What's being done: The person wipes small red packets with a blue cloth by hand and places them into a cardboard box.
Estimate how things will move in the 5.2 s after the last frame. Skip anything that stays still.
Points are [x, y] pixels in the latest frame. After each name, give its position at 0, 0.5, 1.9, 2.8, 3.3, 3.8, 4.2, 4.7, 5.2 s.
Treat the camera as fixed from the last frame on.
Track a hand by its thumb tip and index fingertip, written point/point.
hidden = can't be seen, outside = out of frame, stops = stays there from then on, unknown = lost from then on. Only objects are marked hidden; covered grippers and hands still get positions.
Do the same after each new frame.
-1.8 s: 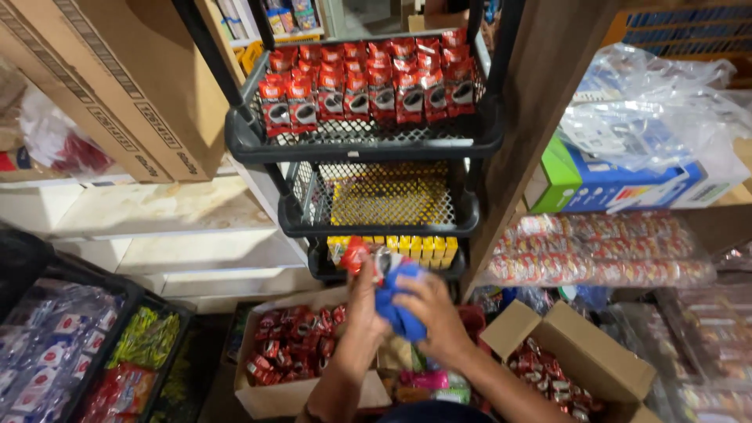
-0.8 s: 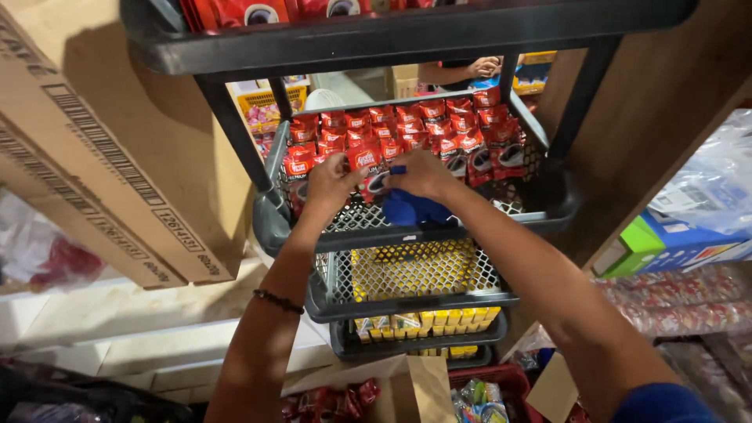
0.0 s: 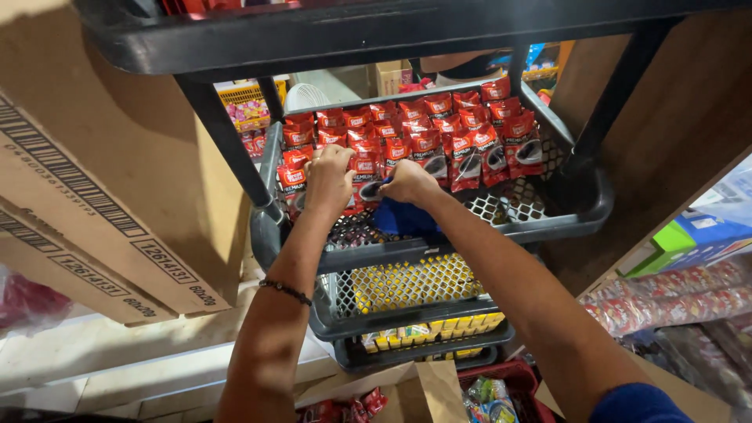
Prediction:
blue cloth: [403, 216] [412, 218] outside outside outside outside outside outside outside
left hand: [355, 174]/[355, 155] [345, 180]/[342, 163] outside outside outside outside outside outside outside
right hand: [383, 193]/[389, 191] [385, 196]/[398, 192] outside outside outside outside outside outside outside

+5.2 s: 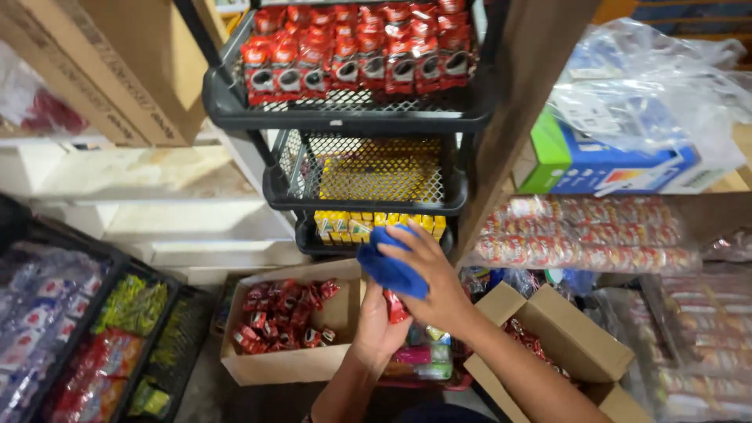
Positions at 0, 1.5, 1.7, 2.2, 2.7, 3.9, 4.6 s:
blue cloth: [391, 263] [398, 222] [362, 260] [390, 227] [373, 304] [439, 271] [352, 298]
small red coffee packet: [395, 301] [391, 265] [369, 230] [390, 273] [371, 256] [370, 267] [356, 244]
left hand: [381, 275]/[389, 254] [368, 247]/[385, 232] [366, 242]/[380, 228] [373, 248]/[384, 239] [349, 244]/[376, 245] [360, 252]/[381, 240] [361, 258]/[384, 253]
right hand: [392, 290]/[378, 251] [398, 247]/[390, 209] [369, 286]/[360, 245] [401, 255]/[385, 225] [379, 336]/[364, 304] [435, 270]/[441, 261] [357, 330]/[343, 295]

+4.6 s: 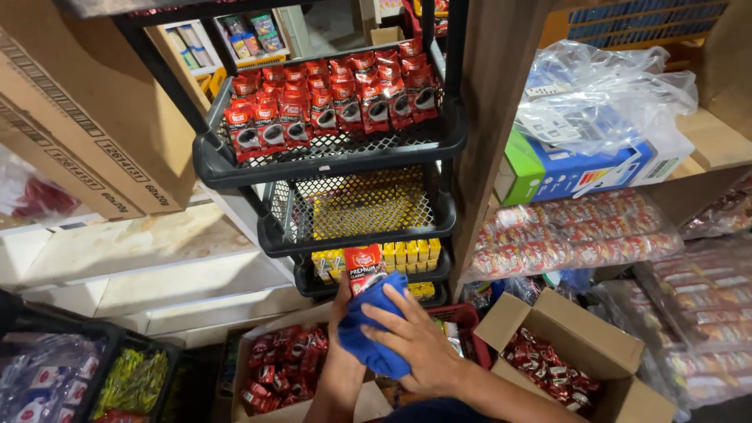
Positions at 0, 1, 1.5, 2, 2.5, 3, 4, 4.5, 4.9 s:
blue cloth: [374, 328] [378, 328] [415, 284] [402, 306] [427, 332] [404, 292] [421, 292] [423, 291] [419, 343]
small red coffee packet: [365, 275] [369, 281] [378, 292] [368, 269] [365, 284] [379, 300] [381, 307] [393, 293] [386, 299]
left hand: [373, 288]/[394, 279] [350, 287]/[385, 281] [362, 279]/[380, 270] [359, 276]/[389, 270] [343, 277]/[361, 261] [365, 285]/[392, 274] [363, 290]/[377, 275] [366, 280]/[396, 277] [363, 285]/[384, 282]
right hand: [383, 359]/[365, 326] [382, 355]/[370, 324] [419, 307]/[410, 278] [397, 329]/[384, 304] [439, 350]/[419, 335] [407, 324]/[394, 291] [419, 323]/[403, 298] [421, 316]/[406, 287] [442, 368]/[410, 350]

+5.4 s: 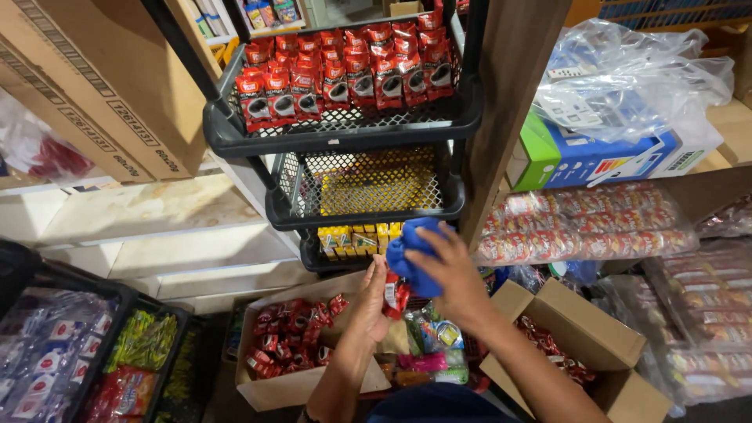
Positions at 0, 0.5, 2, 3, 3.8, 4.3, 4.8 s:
blue cloth: [416, 255] [415, 276] [415, 292] [420, 313] [427, 278] [410, 294] [432, 284]
small red coffee packet: [395, 291] [386, 276] [377, 272] [393, 277] [394, 274] [381, 265] [366, 248]
left hand: [378, 248]/[400, 250] [372, 253]/[378, 244] [362, 257]/[377, 245] [372, 264]/[374, 258] [378, 263]/[387, 256] [368, 258]/[383, 250] [349, 240]/[365, 235]
right hand: [431, 284]/[407, 254] [419, 309]/[396, 279] [412, 314]/[390, 294] [419, 312]/[407, 273] [429, 306]/[415, 264] [430, 330]/[398, 290] [414, 263]/[409, 248]

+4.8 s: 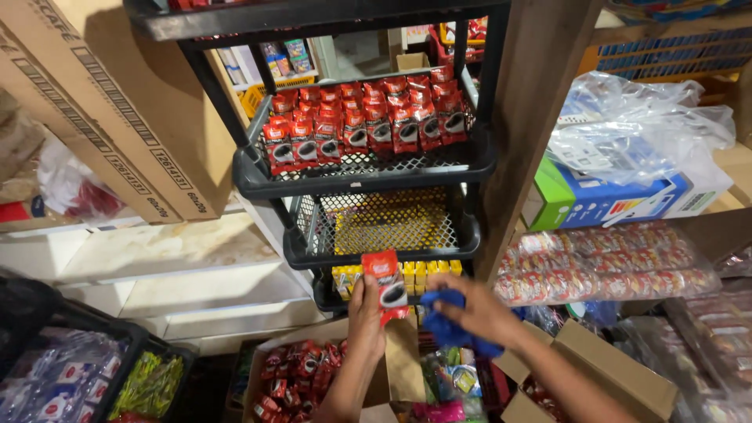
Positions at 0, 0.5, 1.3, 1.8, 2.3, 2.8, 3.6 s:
blue cloth: [454, 323] [414, 172] [385, 164] [383, 164] [392, 166] [388, 165] [391, 160]
small red coffee packet: [385, 286] [368, 121] [356, 130] stops
left hand: [369, 277]/[384, 271] [362, 114]/[355, 106] [352, 128]/[351, 104] [353, 137]/[353, 116] [351, 141]/[351, 120] [359, 155]/[363, 118] [354, 158]/[361, 115]
right hand: [435, 302]/[428, 285] [389, 148]/[392, 144] [374, 142]/[376, 143] [365, 144]/[373, 143] [374, 148]/[384, 142] [370, 149]/[374, 138] [373, 139]/[379, 132]

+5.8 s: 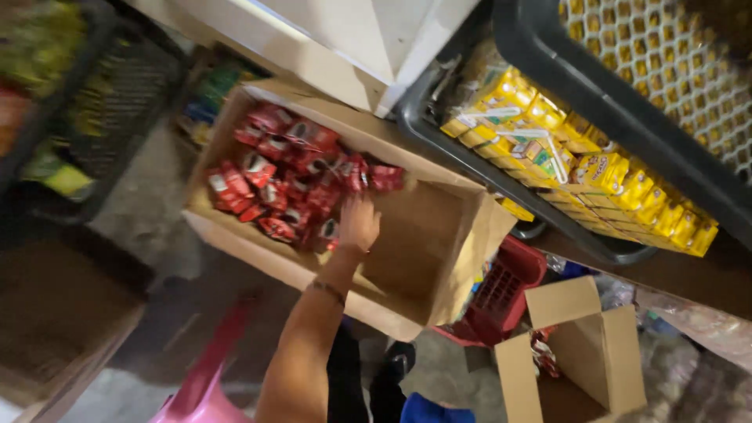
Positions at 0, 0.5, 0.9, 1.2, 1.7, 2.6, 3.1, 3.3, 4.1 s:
small red coffee packet: [385, 177] [378, 192] [385, 266] [458, 329] outside outside outside outside outside
left hand: [380, 215]/[373, 198] [377, 196]/[377, 185] [366, 246]/[390, 252] [433, 310]/[472, 310] outside outside outside outside outside

